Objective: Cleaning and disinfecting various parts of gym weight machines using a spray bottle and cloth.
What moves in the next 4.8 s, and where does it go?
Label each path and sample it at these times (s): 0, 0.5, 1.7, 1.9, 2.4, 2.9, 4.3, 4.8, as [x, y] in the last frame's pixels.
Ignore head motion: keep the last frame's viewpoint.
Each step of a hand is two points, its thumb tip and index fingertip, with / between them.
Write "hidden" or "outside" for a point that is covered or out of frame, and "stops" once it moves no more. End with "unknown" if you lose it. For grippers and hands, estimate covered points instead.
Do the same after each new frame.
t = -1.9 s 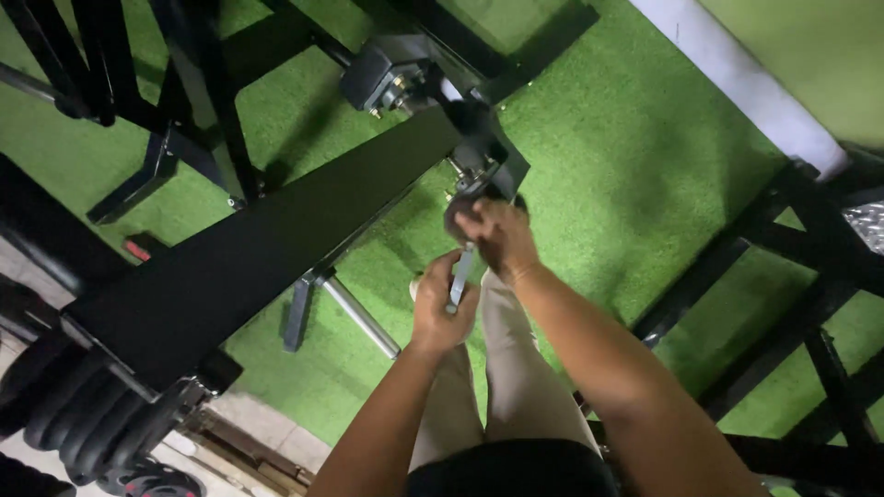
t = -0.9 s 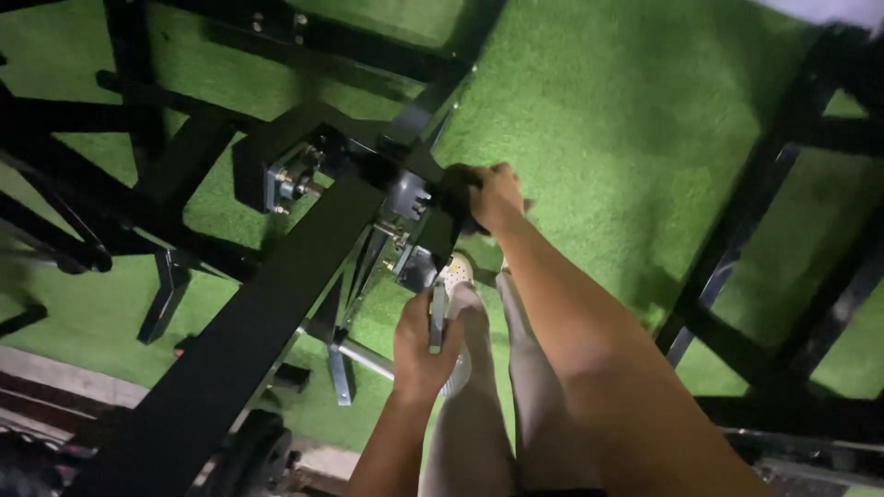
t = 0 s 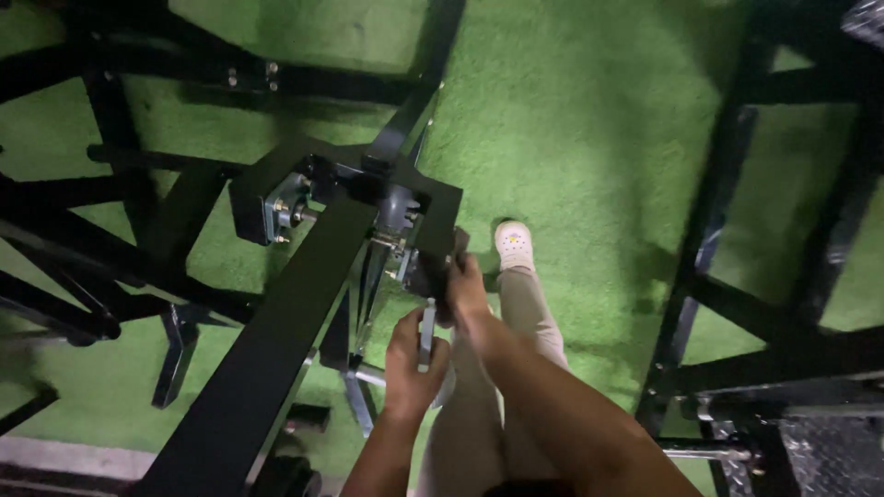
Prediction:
white spray bottle: [430, 348] [390, 407] [411, 199] [379, 240] [417, 258] [359, 229] [165, 450] [151, 496]
dark brown cloth: [454, 262] [418, 265] [338, 115] [284, 215] [357, 205] [251, 228] [126, 466] outside
left hand: [439, 339]/[428, 308] [406, 394]/[378, 359] [419, 186]/[374, 194] [379, 219]/[345, 242] [402, 250]/[386, 279] [344, 222]/[340, 263] [131, 464]/outside outside
right hand: [451, 258]/[453, 257] [430, 270]/[427, 254] [347, 101]/[313, 71] [301, 201]/[262, 184] [377, 182]/[340, 189] [245, 227]/[232, 225] [119, 436]/[119, 467] outside

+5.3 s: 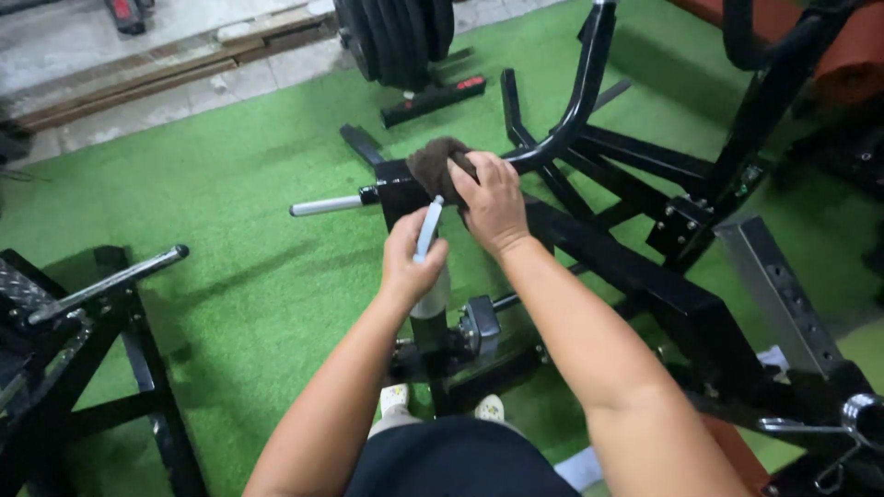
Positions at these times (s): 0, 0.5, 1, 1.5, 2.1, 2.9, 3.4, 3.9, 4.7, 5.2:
white spray bottle: [428, 255] [399, 280] [418, 288] [467, 229] [427, 296] [461, 370] [460, 362] [460, 371] [482, 375] [478, 375]
dark brown cloth: [439, 168] [482, 177] [493, 164] [551, 127] [501, 173] [471, 288] [475, 306] [486, 351] [486, 361] [480, 366]
left hand: [439, 241]/[431, 210] [411, 266]/[404, 232] [430, 273]/[426, 238] [486, 236]/[481, 198] [439, 285]/[434, 253] [470, 371]/[465, 348] [468, 359]/[464, 337] [470, 372]/[465, 345] [489, 374]/[484, 349] [487, 375]/[481, 354]
right hand: [466, 193]/[453, 161] [492, 205]/[493, 168] [495, 193]/[515, 150] [572, 141]/[577, 87] [501, 217]/[499, 177] [469, 304]/[469, 283] [479, 330]/[478, 302] [492, 381]/[486, 350] [494, 378]/[494, 359] [485, 373]/[483, 357]

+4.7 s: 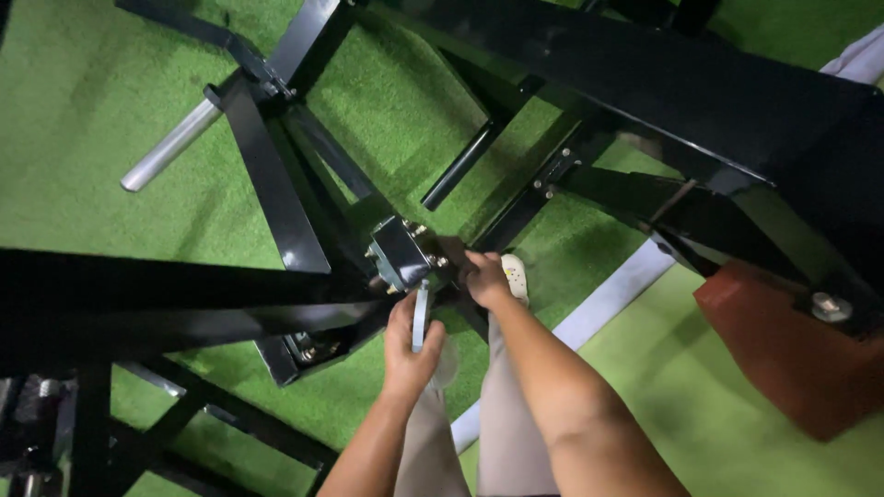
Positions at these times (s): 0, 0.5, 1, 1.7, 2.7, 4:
white spray bottle: [425, 331] [423, 329] [403, 345] [351, 371] [350, 396] [365, 417]
dark brown cloth: [454, 258] [452, 264] [430, 217] [470, 272] [409, 304] [400, 265]
left hand: [435, 325]/[416, 293] [435, 324]/[420, 294] [415, 342]/[405, 309] [363, 371]/[364, 350] [363, 395]/[353, 360] [376, 416]/[362, 386]
right hand: [472, 274]/[464, 251] [461, 270]/[451, 251] [446, 235]/[435, 203] [482, 279]/[502, 267] [404, 323]/[400, 287] [420, 300]/[404, 282]

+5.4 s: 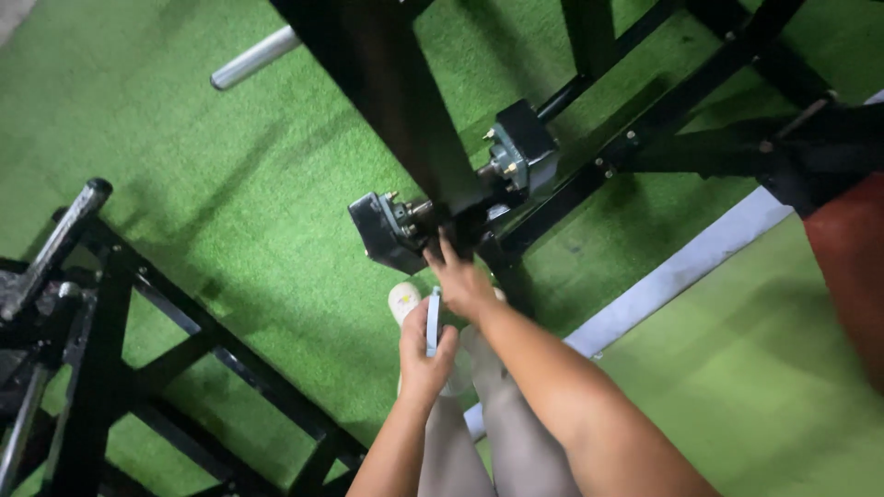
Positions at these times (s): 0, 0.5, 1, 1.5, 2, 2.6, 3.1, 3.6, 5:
white spray bottle: [437, 337] [428, 337] [378, 325] [375, 316] [425, 303] [444, 297] [469, 289] [481, 293] [493, 339]
dark brown cloth: [453, 240] [507, 271] [492, 217] [442, 287] [487, 237] [490, 251] [492, 270] [493, 268] [550, 364]
left hand: [450, 330]/[433, 298] [442, 334]/[434, 299] [391, 324]/[397, 290] [383, 320]/[394, 288] [435, 302]/[443, 281] [455, 303]/[461, 279] [473, 291]/[482, 272] [485, 299]/[494, 280] [496, 344]/[506, 324]
right hand: [436, 275]/[430, 238] [512, 290]/[530, 271] [481, 233]/[513, 208] [436, 300]/[466, 289] [483, 246]/[496, 238] [474, 260]/[499, 250] [484, 272]/[501, 264] [488, 273]/[503, 267] [536, 372]/[556, 362]

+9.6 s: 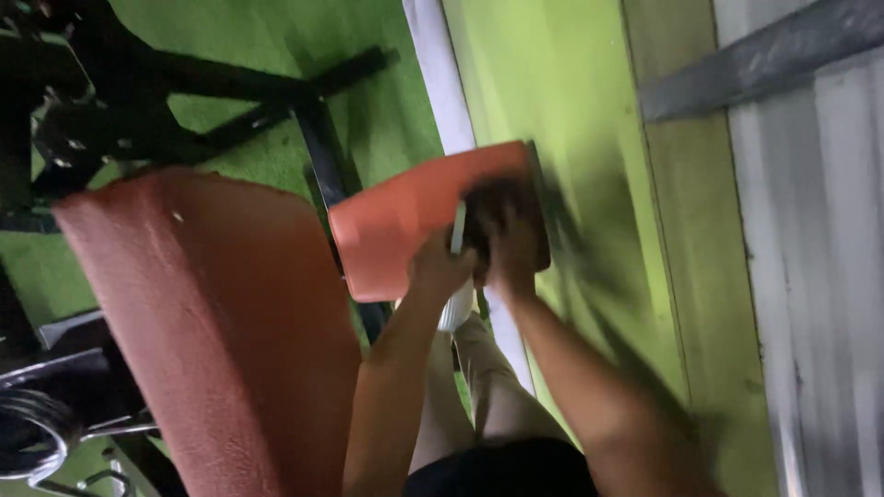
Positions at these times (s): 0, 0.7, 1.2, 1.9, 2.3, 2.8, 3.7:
white spray bottle: [456, 268] [437, 292] [423, 306] [388, 371] [402, 337] [410, 322] [423, 293]
dark brown cloth: [495, 214] [488, 240] [460, 201] [378, 258] [485, 253] [472, 235] [429, 178]
left hand: [472, 246]/[460, 225] [449, 267]/[438, 273] [435, 279]/[426, 282] [388, 324]/[347, 297] [408, 324]/[379, 305] [422, 299]/[411, 295] [430, 269]/[424, 263]
right hand: [488, 224]/[506, 204] [486, 281]/[479, 247] [456, 226]/[457, 204] [346, 289]/[346, 269] [494, 284]/[468, 266] [468, 282]/[462, 243] [431, 212]/[417, 177]

